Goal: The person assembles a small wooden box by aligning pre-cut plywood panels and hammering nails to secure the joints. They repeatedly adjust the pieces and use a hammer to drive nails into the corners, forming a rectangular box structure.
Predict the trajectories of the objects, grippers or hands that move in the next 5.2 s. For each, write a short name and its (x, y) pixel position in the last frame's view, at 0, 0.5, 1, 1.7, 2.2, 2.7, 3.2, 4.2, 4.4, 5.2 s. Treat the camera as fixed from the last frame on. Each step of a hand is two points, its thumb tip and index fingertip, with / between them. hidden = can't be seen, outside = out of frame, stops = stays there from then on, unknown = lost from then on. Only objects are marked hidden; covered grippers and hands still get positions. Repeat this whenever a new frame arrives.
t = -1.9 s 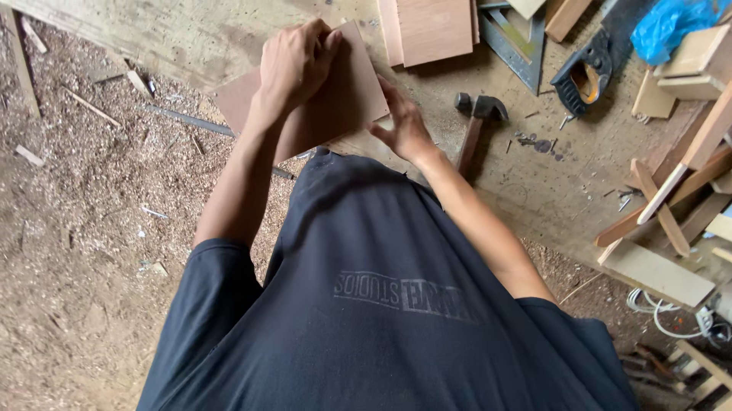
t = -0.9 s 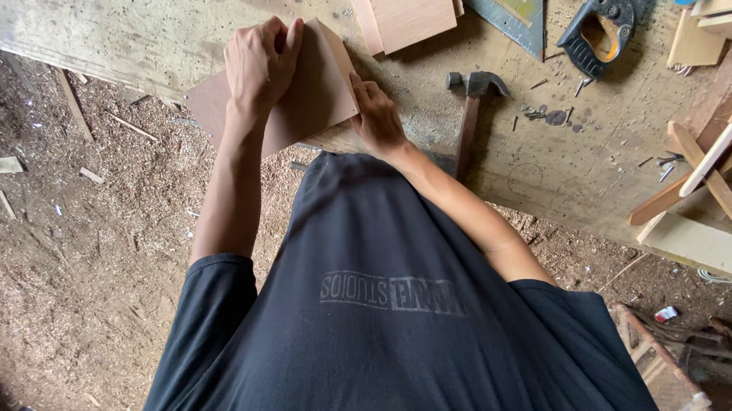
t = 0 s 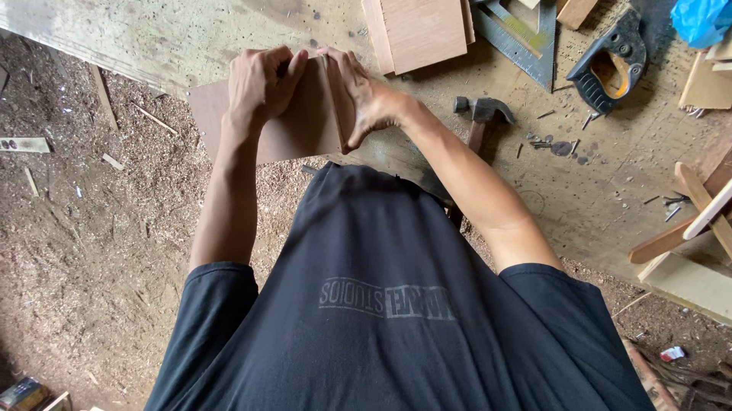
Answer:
partly assembled plywood box: (272, 111) (271, 109) (280, 109) (274, 99) (288, 51) (293, 33) (316, 83) (296, 79) stops
left hand: (303, 52)/(287, 75) (306, 49)/(288, 72) (312, 50)/(296, 67) (182, 125)/(196, 105) (169, 78)/(209, 53) (184, 73)/(236, 55) (379, 135)/(355, 33) (346, 138)/(358, 45) (350, 136)/(362, 44) (352, 134)/(360, 46)
right hand: (354, 151)/(339, 48) (358, 156)/(339, 57) (334, 133)/(328, 53) (324, 91)/(320, 30) outside outside (396, 41)/(390, 15) (368, 43)/(351, 26) (369, 39)/(357, 20) (369, 43)/(358, 20)

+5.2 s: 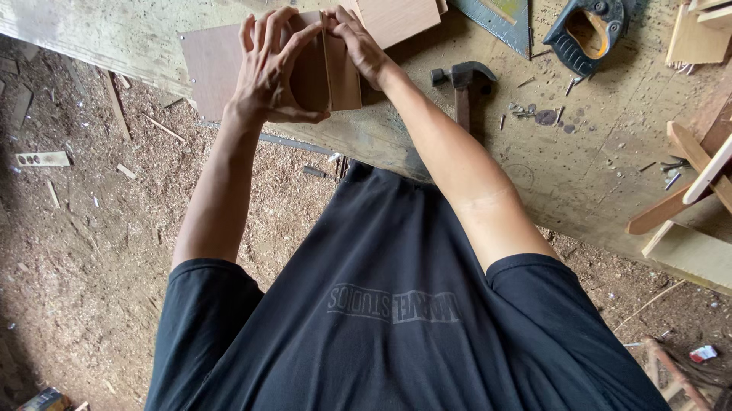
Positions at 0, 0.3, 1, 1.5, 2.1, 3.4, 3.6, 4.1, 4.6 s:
partly assembled plywood box: (271, 66) (270, 66) (282, 64) (267, 72) (267, 72) (271, 94) (272, 93) (274, 90) (261, 93)
left hand: (322, 117)/(317, 22) (322, 118)/(317, 23) (363, 87)/(341, 9) (400, 96)/(404, 58) (292, 77)/(272, 38) (324, 143)/(308, 32) (325, 140)/(309, 33) (325, 146)/(309, 32) (332, 95)/(311, 31)
right hand: (338, 25)/(330, 6) (324, 61)/(333, 2) (424, 49)/(419, 44) (535, 38)/(532, 33) (533, 48)/(531, 48) (340, 36)/(332, 35) (338, 39)/(331, 33) (334, 60)/(333, 35) (322, 77)/(324, 36)

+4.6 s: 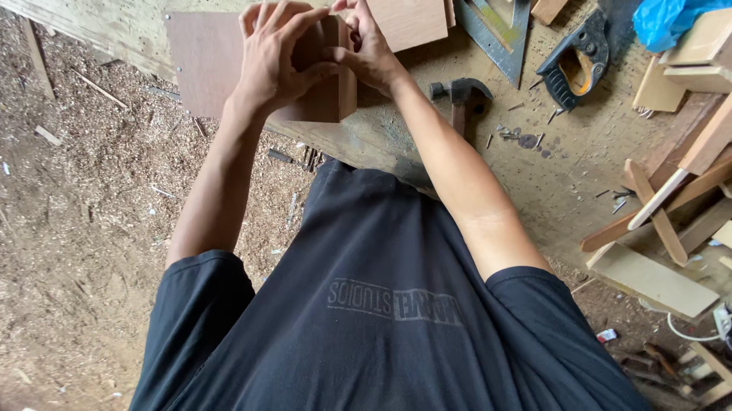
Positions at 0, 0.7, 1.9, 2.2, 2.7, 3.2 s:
left hand: (344, 80)/(329, 4) (336, 129)/outside (344, 94)/outside (348, 86)/(329, 28) (337, 79)/(332, 52) (340, 90)/(336, 53)
right hand: (334, 58)/(334, 10) (329, 57)/outside (330, 55)/(336, 2) (330, 60)/(339, 8) (373, 15)/outside (371, 59)/(380, 37)

